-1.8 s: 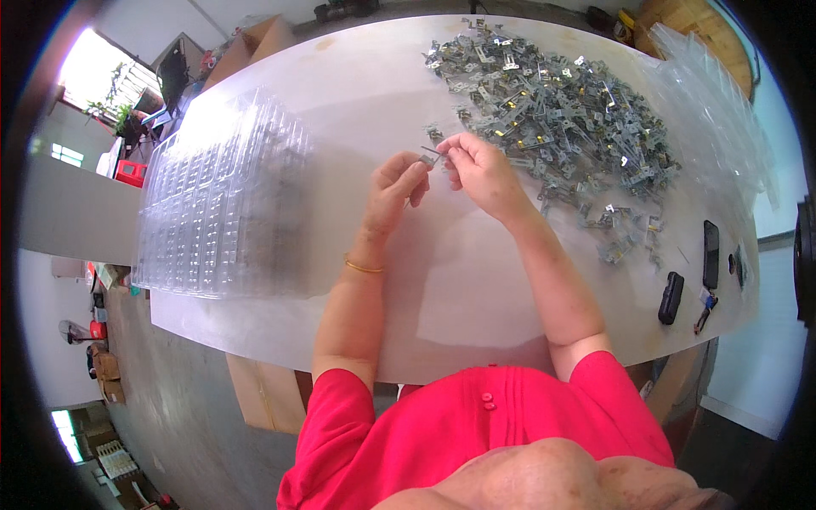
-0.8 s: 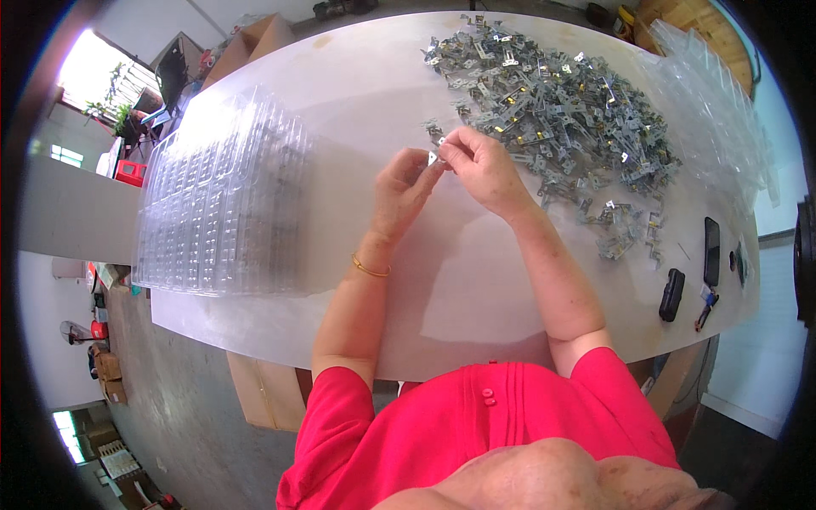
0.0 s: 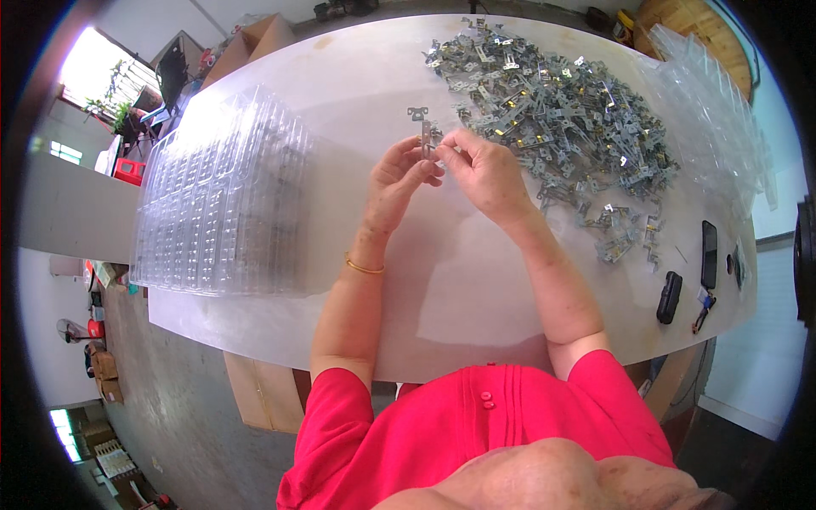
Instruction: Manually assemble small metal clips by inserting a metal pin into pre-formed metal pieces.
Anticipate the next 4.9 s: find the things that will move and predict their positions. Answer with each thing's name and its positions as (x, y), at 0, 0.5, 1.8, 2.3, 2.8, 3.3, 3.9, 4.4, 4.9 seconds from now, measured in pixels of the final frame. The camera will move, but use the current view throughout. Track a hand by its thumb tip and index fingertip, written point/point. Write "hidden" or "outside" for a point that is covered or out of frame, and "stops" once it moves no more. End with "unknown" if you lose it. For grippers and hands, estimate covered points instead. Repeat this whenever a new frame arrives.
thin metal pin: (433, 150) hidden hidden (381, 245) (383, 252) (385, 251) (363, 255) (367, 282) (400, 294)
stamped metal clip: (423, 133) (427, 138) (425, 143) (140, 194) hidden hidden hidden hidden hidden
left hand: (427, 162)/(426, 139) (431, 168)/(426, 140) (414, 161)/(404, 159) (131, 182)/(133, 182) (140, 181)/(137, 185) (150, 179)/(147, 181) (125, 154)/(126, 158) (409, 162)/(396, 168) (433, 148)/(418, 163)
right hand: (444, 149)/(450, 154) (445, 163)/(448, 162) (468, 126)/(462, 124) (396, 240)/(390, 237) (397, 250)/(392, 247) (399, 250)/(393, 246) (381, 259)/(377, 252) (389, 280)/(383, 277) (415, 292)/(410, 289)

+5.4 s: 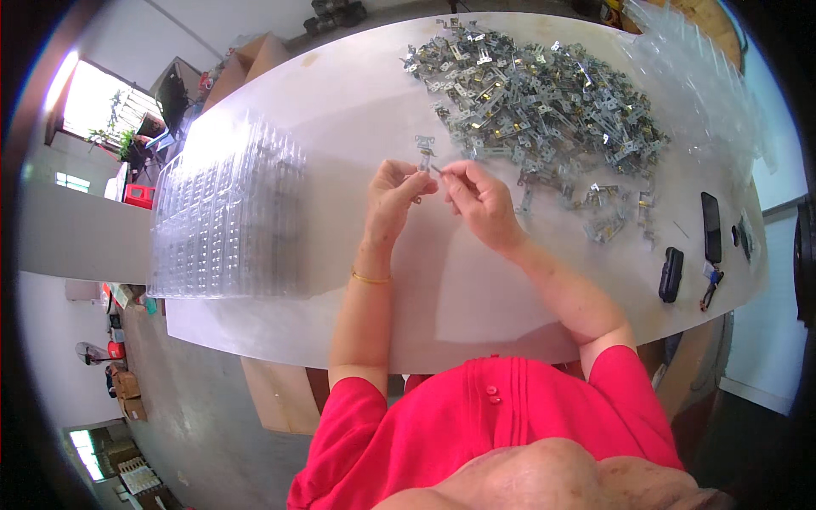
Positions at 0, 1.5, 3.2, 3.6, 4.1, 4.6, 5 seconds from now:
thin metal pin: (436, 170) (443, 158) (448, 156) (467, 140) (455, 149) (443, 158) (434, 166)
stamped metal clip: (425, 156) (440, 165) (446, 167) (450, 176) (438, 169) (425, 163) (428, 185)
left hand: (422, 174)/(414, 173) (432, 184)/(433, 160) (438, 188)/(437, 163) (450, 195)/(450, 172) (406, 168)/(432, 154) (407, 167)/(419, 149) (412, 169)/(430, 174)
right hand: (445, 180)/(442, 181) (449, 168)/(451, 163) (462, 158)/(457, 164) (469, 147)/(470, 150) (466, 152)/(467, 153) (465, 147)/(460, 152) (444, 171)/(447, 170)

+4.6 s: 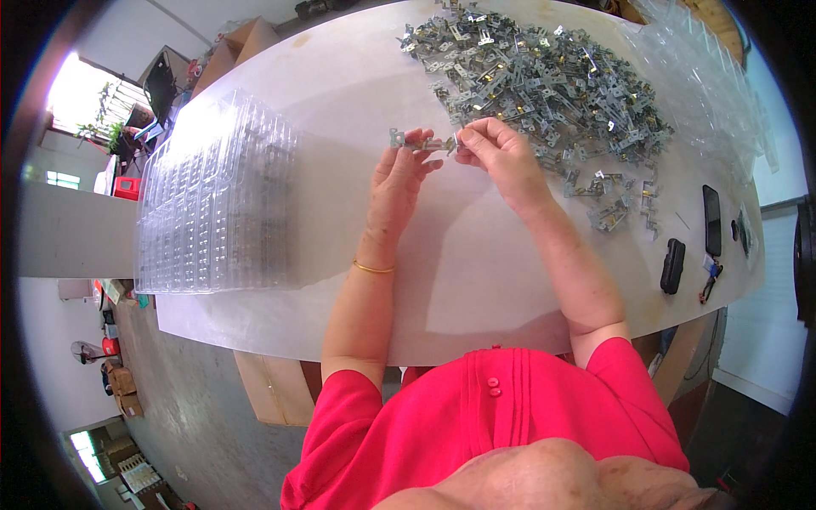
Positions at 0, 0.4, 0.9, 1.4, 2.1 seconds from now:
thin metal pin: (444, 139) (434, 148) (437, 154) (436, 160) (440, 143)
stamped metal clip: (425, 144) (427, 168) (424, 173) (419, 173) (412, 174)
left hand: (405, 149)/(418, 130) (410, 151)/(429, 156) (418, 156)/(430, 165) (439, 165)/(444, 173) (405, 152)/(424, 159)
right hand: (467, 128)/(461, 134) (445, 153)/(448, 151) (450, 156)/(454, 154) (449, 164)/(450, 160) (452, 150)/(455, 148)

